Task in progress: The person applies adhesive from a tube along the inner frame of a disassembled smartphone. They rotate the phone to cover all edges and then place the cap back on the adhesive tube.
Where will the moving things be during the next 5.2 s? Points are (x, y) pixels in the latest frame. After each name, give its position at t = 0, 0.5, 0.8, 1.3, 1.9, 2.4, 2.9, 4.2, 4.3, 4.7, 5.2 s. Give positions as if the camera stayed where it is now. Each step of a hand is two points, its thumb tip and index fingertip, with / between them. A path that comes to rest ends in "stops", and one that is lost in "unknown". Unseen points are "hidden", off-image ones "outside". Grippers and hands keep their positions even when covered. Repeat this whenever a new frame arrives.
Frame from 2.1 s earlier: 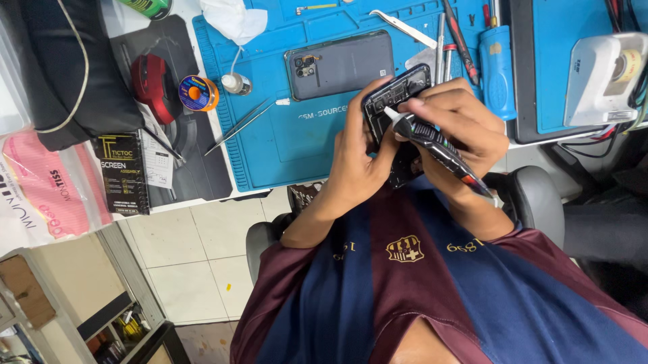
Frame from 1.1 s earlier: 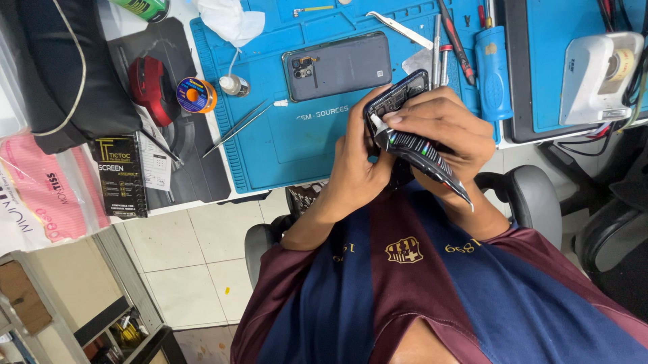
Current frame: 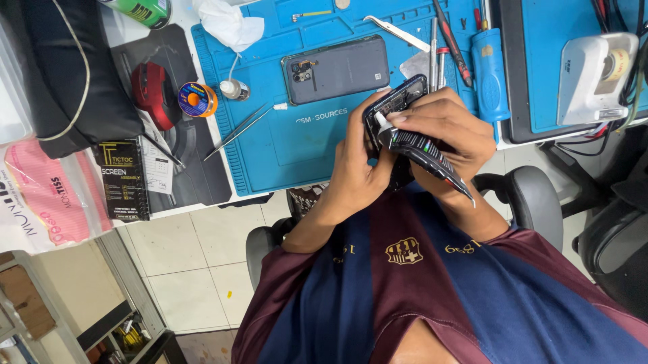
black adhesive tube with white nozzle: (425, 155) (417, 159) (419, 157) (414, 158) (420, 156) (417, 156) (424, 153) (435, 148) (438, 148) (440, 146) (447, 143)
right hand: (393, 142)/(399, 118) (389, 139)/(396, 120) (395, 138)/(401, 119) (388, 139)/(395, 120) (393, 141)/(401, 119) (392, 143)/(398, 118) (393, 133)/(404, 117) (405, 126)/(415, 112) (407, 128)/(417, 110) (413, 123)/(422, 110) (418, 122)/(429, 107)

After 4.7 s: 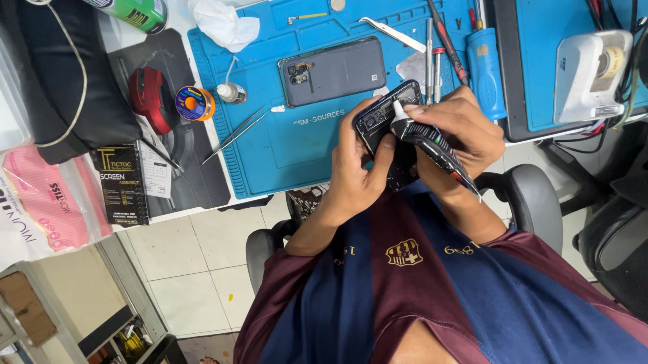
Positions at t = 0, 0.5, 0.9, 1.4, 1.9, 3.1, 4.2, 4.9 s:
disassembled black smartphone frame: (396, 134) (396, 135) (395, 134) (395, 135) (396, 135) (361, 106) (376, 116) (404, 86)
black adhesive tube with white nozzle: (436, 147) (443, 143) (445, 142) (445, 142) (450, 140) (492, 128) (484, 69) (409, 157)
left hand: (391, 139)/(373, 99) (391, 140)/(374, 100) (390, 140)/(373, 99) (389, 139)/(372, 100) (390, 139)/(373, 100) (337, 113)/(309, 90) (351, 130)/(359, 117) (383, 116)/(380, 83)
right hand: (409, 124)/(417, 111) (414, 123)/(425, 107) (418, 119)/(429, 104) (419, 118)/(428, 103) (418, 112)/(433, 101) (463, 95)/(476, 85) (438, 56)/(439, 43) (370, 143)/(378, 120)

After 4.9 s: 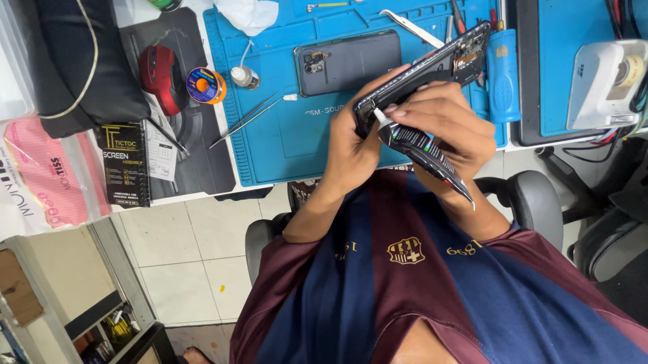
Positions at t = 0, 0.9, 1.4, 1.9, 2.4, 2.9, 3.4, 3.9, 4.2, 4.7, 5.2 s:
black adhesive tube with white nozzle: (425, 152) (427, 150) (429, 151) (429, 152) (433, 152) (438, 150) (447, 146) (449, 144) (442, 148) (447, 141) (444, 138)
left hand: (398, 110)/(399, 76) (394, 122)/(400, 78) (389, 128)/(401, 80) (388, 128)/(402, 82) (393, 124)/(402, 82) (398, 124)/(403, 83) (404, 121)/(405, 82) (403, 119)/(404, 84) (402, 121)/(403, 82) (398, 120)/(399, 85) (395, 119)/(393, 85)
right hand: (387, 135)/(397, 112) (388, 137)/(392, 114) (393, 139)/(396, 119) (395, 139)/(397, 118) (396, 138)/(400, 118) (401, 134)/(404, 114) (401, 128)/(410, 111) (402, 125)/(415, 109) (401, 127)/(410, 112) (399, 123)/(412, 107) (397, 122)/(409, 106)

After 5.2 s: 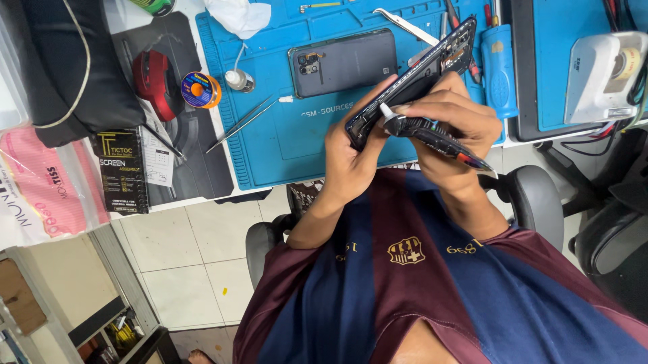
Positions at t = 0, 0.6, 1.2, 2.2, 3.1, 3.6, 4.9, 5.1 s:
disassembled black smartphone frame: (411, 84) (409, 85) (407, 84) (395, 86) stops
black adhesive tube with white nozzle: (438, 139) (438, 134) (433, 138) (427, 129) (439, 121) (435, 124) (443, 120) (443, 120)
left hand: (390, 120)/(387, 86) (387, 119)/(385, 89) (386, 119)/(383, 86) (372, 119)/(370, 85) (370, 119)/(367, 88) stops
right hand: (391, 123)/(403, 108) (394, 119)/(406, 103) (389, 123)/(402, 106) (390, 111)/(397, 98) (394, 106)/(406, 90) (394, 111)/(402, 94) (397, 105)/(411, 90) (398, 104)/(414, 91)

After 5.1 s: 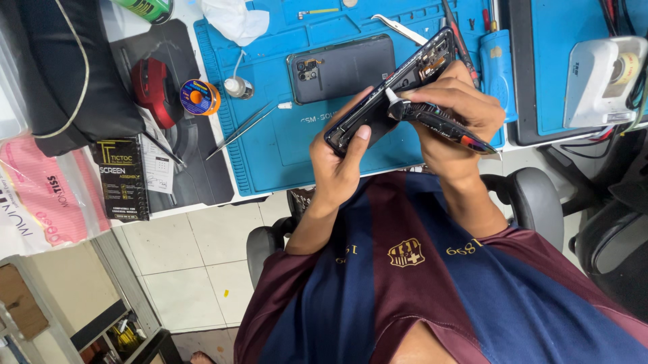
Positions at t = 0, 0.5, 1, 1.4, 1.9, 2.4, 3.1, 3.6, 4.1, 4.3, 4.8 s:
disassembled black smartphone frame: (390, 92) (390, 93) (388, 93) (389, 94) (389, 98) (389, 99) (388, 100) (387, 102) (386, 104) stops
black adhesive tube with white nozzle: (440, 122) (444, 123) (441, 123) (443, 124) (449, 120) (449, 123) (443, 130) (454, 122) stops
left hand: (366, 126)/(364, 94) (366, 127)/(364, 95) (365, 127)/(363, 95) (364, 128)/(363, 97) (364, 130)/(363, 99) (362, 133)/(361, 101) (360, 134)/(359, 102) (359, 134)/(358, 103) (358, 137)/(356, 106) stops
right hand: (395, 107)/(411, 94) (399, 110)/(410, 95) (398, 109)/(410, 94) (397, 109)/(413, 96) (406, 108)/(414, 91) (408, 108)/(419, 92) (402, 112)/(415, 98) (411, 109)/(422, 92) (412, 108)/(422, 93) (411, 110)/(423, 95) (421, 109)/(429, 95)

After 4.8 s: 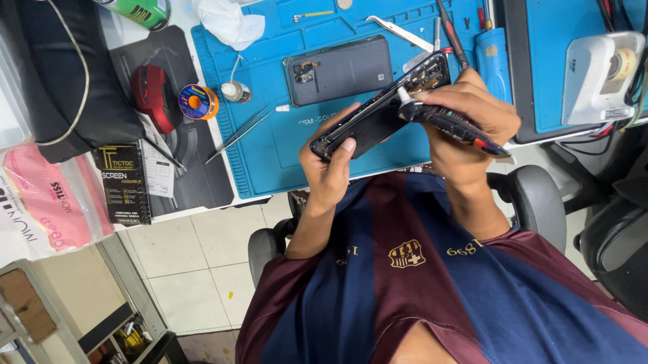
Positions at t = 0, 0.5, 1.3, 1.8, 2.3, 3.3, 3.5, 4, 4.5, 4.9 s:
black adhesive tube with white nozzle: (453, 124) (453, 126) (463, 122) (460, 125) (469, 122) (470, 123) (479, 120) (473, 122) (485, 119) (483, 119)
right hand: (416, 109)/(423, 95) (417, 112)/(424, 96) (423, 105)/(430, 89) (423, 109)/(432, 94) (426, 103)/(435, 89) (433, 103)/(441, 90) (435, 102)/(445, 88) (434, 100)/(444, 88) (441, 98)/(452, 85) (442, 98)/(453, 85)

